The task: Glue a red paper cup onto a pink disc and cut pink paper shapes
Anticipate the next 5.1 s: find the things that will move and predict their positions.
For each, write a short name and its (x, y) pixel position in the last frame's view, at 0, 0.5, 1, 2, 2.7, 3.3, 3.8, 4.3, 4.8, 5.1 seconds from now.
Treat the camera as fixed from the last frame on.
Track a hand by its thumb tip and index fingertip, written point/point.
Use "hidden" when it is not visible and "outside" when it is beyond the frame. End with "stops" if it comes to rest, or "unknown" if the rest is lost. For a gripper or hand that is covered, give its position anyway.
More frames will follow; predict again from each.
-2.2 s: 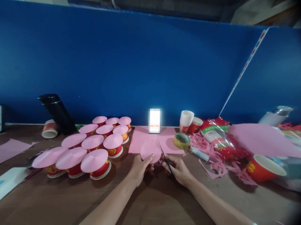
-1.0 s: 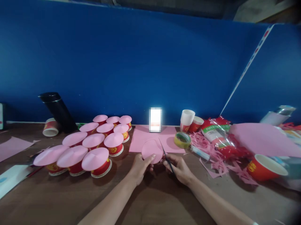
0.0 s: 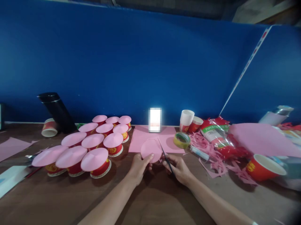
pink paper disc: (151, 151) (151, 150) (151, 150) (153, 152) (151, 149) (148, 145) (146, 145) (146, 143) (148, 143) (148, 144)
black-handled scissors: (166, 157) (166, 157) (166, 157) (167, 157) (166, 157) (177, 151) (169, 154) (169, 156) (169, 154) (170, 153)
left hand: (154, 154)/(153, 157) (154, 153)/(152, 157) (153, 152)/(151, 156) (155, 155)/(153, 159) (151, 152)/(149, 156) (148, 150)/(147, 152) (146, 151)/(145, 151) (146, 149)/(145, 149) stops
right hand: (163, 163)/(160, 160) (163, 163)/(160, 160) (163, 162)/(160, 160) (164, 162)/(162, 161) (164, 161)/(162, 159) (173, 153)/(177, 151) (167, 159)/(171, 158) (168, 159)/(174, 163) (169, 157)/(173, 158) (171, 157)/(175, 160)

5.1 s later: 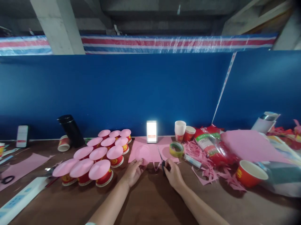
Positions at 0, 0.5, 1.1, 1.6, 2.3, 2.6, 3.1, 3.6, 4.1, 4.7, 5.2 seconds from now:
black-handled scissors: (163, 162) (162, 162) (161, 160) (164, 160) (160, 168) (153, 169) (144, 181) (118, 217) (163, 149) (165, 156) (164, 160)
left hand: (143, 159)/(142, 159) (143, 159)/(143, 160) (142, 158)/(142, 159) (144, 161)/(144, 161) (145, 161)/(143, 163) (145, 161)/(144, 161) (145, 161)/(144, 162) (145, 161)/(144, 162) (145, 161)/(144, 162) (144, 156)/(143, 157) (148, 156)/(147, 156)
right hand: (163, 166)/(166, 169) (163, 166)/(163, 159) (160, 164)/(160, 160) (161, 163)/(163, 157) (158, 169)/(158, 165) (150, 176)/(152, 167) (141, 191)/(142, 180) outside/(125, 207) (163, 156)/(162, 148) (164, 161)/(165, 155) (163, 162)/(163, 156)

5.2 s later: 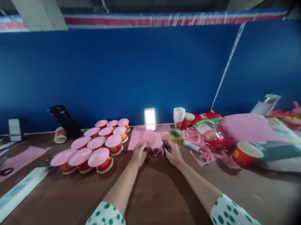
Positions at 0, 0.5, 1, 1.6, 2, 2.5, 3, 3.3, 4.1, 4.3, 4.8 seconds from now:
right hand: (163, 146)/(162, 142) (158, 150)/(158, 144) stops

